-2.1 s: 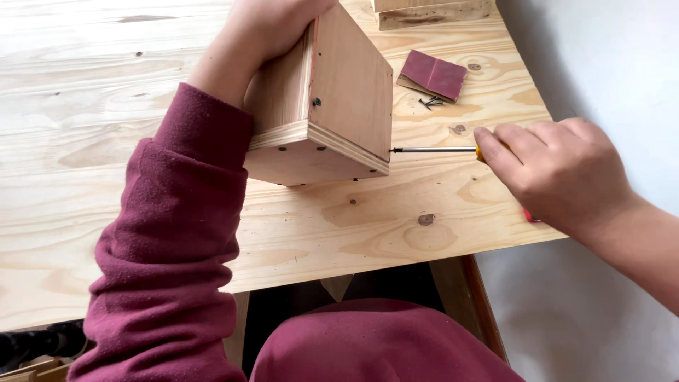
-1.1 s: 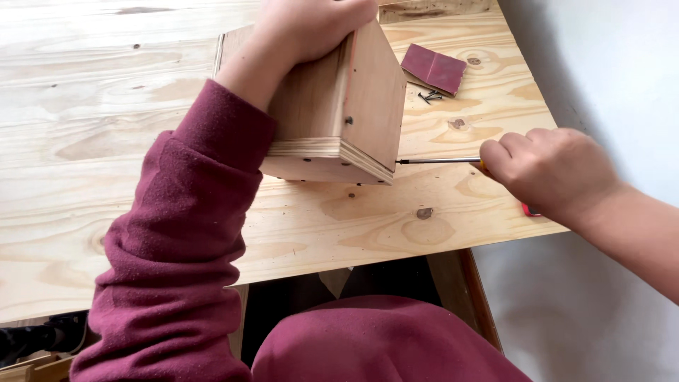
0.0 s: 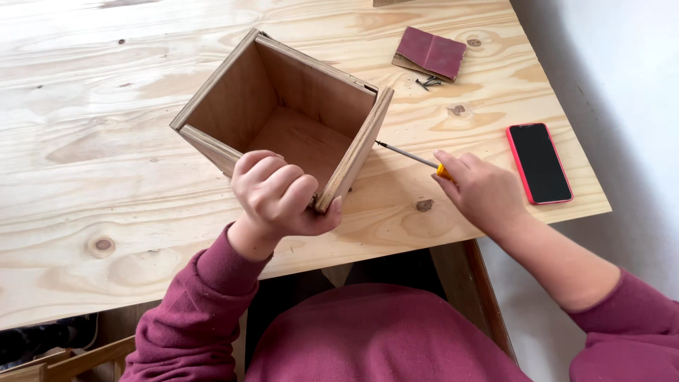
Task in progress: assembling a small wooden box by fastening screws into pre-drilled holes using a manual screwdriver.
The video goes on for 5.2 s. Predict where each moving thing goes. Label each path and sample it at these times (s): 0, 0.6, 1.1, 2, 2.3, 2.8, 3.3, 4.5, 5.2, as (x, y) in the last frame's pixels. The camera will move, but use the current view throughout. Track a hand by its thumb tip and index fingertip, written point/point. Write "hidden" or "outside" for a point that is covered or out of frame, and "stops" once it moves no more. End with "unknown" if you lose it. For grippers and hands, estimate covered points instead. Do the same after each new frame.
open plywood box: (284, 122) (277, 123) (278, 123) (272, 121) (266, 125) (262, 126) (269, 117) (277, 114) (270, 114)
yellow-handled screwdriver: (442, 170) (436, 174) (438, 175) (423, 165) (431, 182) (427, 180) (437, 176) (442, 169) (442, 169)
left hand: (334, 194)/(302, 200) (334, 194)/(305, 202) (333, 198)/(303, 203) (326, 195)/(296, 202) (322, 195)/(292, 201) stops
right hand: (439, 177)/(440, 152) (432, 185)/(443, 173) (426, 192)/(438, 182) (421, 169)/(424, 168) (406, 167)/(414, 185) (397, 162)/(400, 174) (414, 172)/(407, 158) (399, 118)/(395, 103) (363, 127)/(368, 129)

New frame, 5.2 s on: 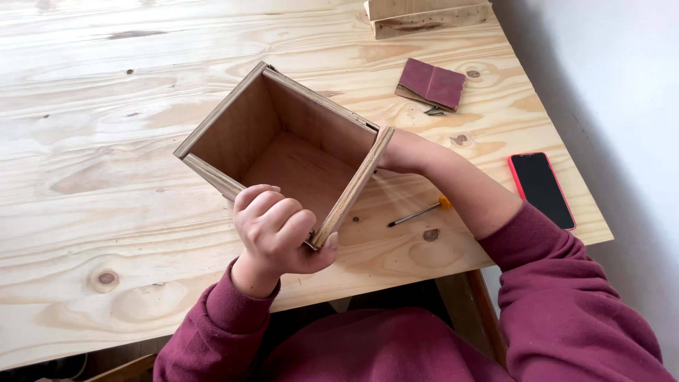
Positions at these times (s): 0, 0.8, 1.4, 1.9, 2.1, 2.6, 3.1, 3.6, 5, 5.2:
yellow-handled screwdriver: (443, 203) (443, 203) (443, 203) (443, 203) (443, 203) (446, 201) (474, 197) (471, 192) (492, 196) (483, 191)
right hand: (368, 156)/(372, 157) (403, 155)/(410, 154) (396, 144)/(403, 140) (399, 138)/(403, 143) (400, 138)/(399, 148) (457, 206)/(455, 187) (470, 210)/(485, 191) (469, 205)/(483, 187) (495, 211)/(520, 200) (488, 207)/(514, 197)

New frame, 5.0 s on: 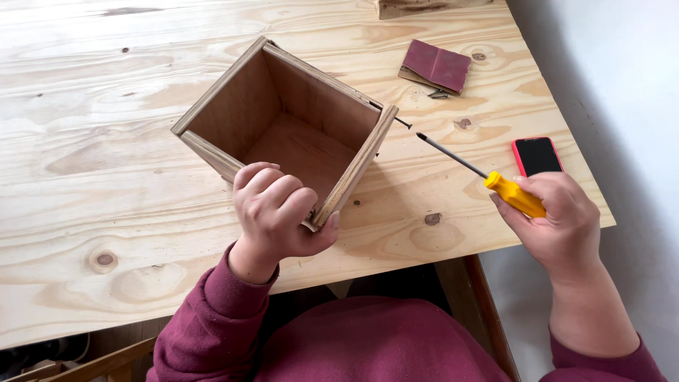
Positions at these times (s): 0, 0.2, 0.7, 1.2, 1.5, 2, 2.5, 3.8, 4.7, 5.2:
open plywood box: (284, 132) (285, 131) (284, 131) (284, 133) (284, 132) (284, 133) (284, 135) (278, 138) stops
yellow-handled screwdriver: (492, 180) (484, 175) (486, 173) (485, 173) (486, 173) (485, 173) (483, 174) (480, 158) (478, 154) (473, 162)
black screw: (403, 122) (404, 122) (402, 122) (403, 123) (402, 123) (403, 125) (402, 125) (394, 119) stops
right hand: (495, 197)/(521, 185) (488, 192)/(515, 182) (489, 189)/(516, 179) (487, 189)/(514, 179) (488, 189)/(516, 179) (490, 189)/(515, 176) (486, 198)/(512, 168) (493, 179)/(508, 158) (492, 176)/(506, 148) (478, 190)/(500, 161)

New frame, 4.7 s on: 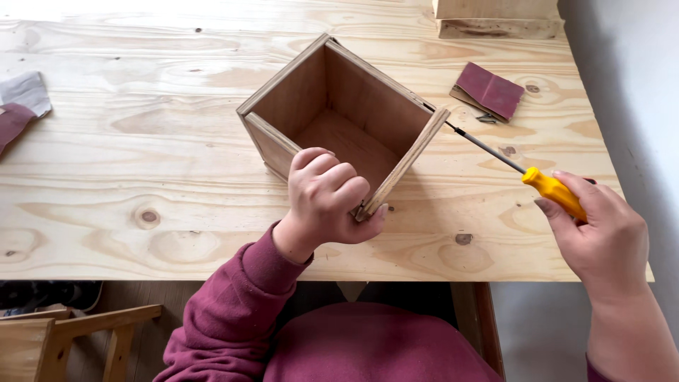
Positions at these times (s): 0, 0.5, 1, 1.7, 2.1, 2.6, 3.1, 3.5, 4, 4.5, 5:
yellow-handled screwdriver: (530, 176) (522, 184) (525, 172) (531, 167) (530, 166) (528, 160) (514, 168) (517, 169) (523, 171) (517, 159) (519, 162)
black screw: (451, 125) (451, 124) (446, 122) (448, 123) (447, 121) (444, 118) (448, 117) (449, 117) (448, 114) (447, 110) (446, 106)
left hand: (381, 198)/(348, 202) (386, 195)/(351, 199) (379, 195)/(348, 201) (379, 196)/(347, 202) (381, 194)/(348, 201) (381, 193)/(348, 201) (382, 192)/(349, 199) (385, 193)/(352, 200) (469, 143)/(467, 151) (475, 129)/(488, 120) (269, 72)/(258, 53)
right hand: (539, 201)/(559, 176) (521, 213)/(550, 188) (523, 178)/(532, 188) (516, 176)/(551, 168) (510, 175)/(539, 153) (516, 172)/(532, 167) (497, 173)/(509, 170) (494, 174)/(515, 176) (496, 174)/(515, 176) (529, 171)/(531, 156) (526, 176)/(536, 159)

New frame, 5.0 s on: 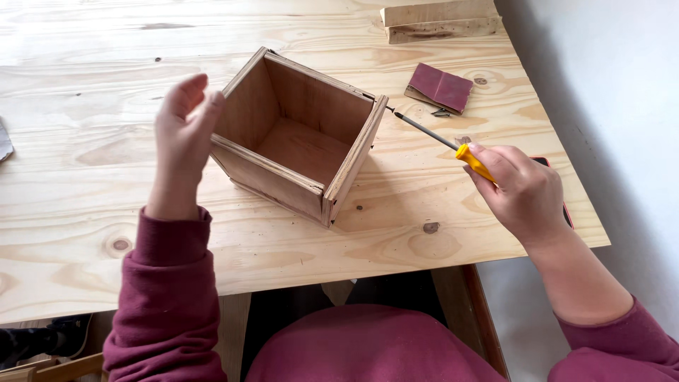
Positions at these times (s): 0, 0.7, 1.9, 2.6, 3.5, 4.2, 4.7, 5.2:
yellow-handled screwdriver: (463, 152) (459, 150) (460, 134) (457, 137) (454, 140) (462, 138) (456, 145) (459, 137)
left hand: (216, 94)/(204, 78) (213, 99)/(220, 91) (213, 114)/(220, 93) stops
right hand: (471, 164)/(475, 147) (467, 161)/(471, 144) (460, 135)/(464, 137) (450, 144)/(464, 145) (437, 151)/(444, 157) (445, 151)/(468, 142) (440, 155)/(465, 150) (431, 141)/(454, 129)

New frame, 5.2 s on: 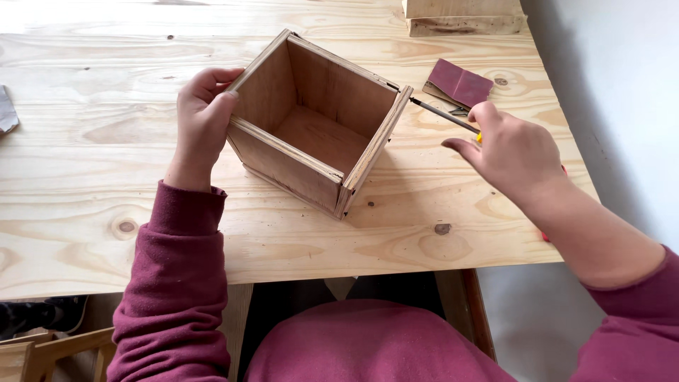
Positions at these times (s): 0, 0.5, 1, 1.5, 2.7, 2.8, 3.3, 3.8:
yellow-handled screwdriver: (481, 135) (474, 147) (470, 139) (467, 132) (469, 194) stops
black screw: hidden hidden hidden hidden hidden (461, 110) (430, 122) (401, 120)
right hand: (453, 137)/(477, 126) (446, 136)/(457, 150) (426, 115)/(432, 143) (425, 102)/(425, 120) (462, 117)/(469, 109) (463, 115)/(467, 108) (430, 127)/(432, 124) (403, 125)/(406, 124)

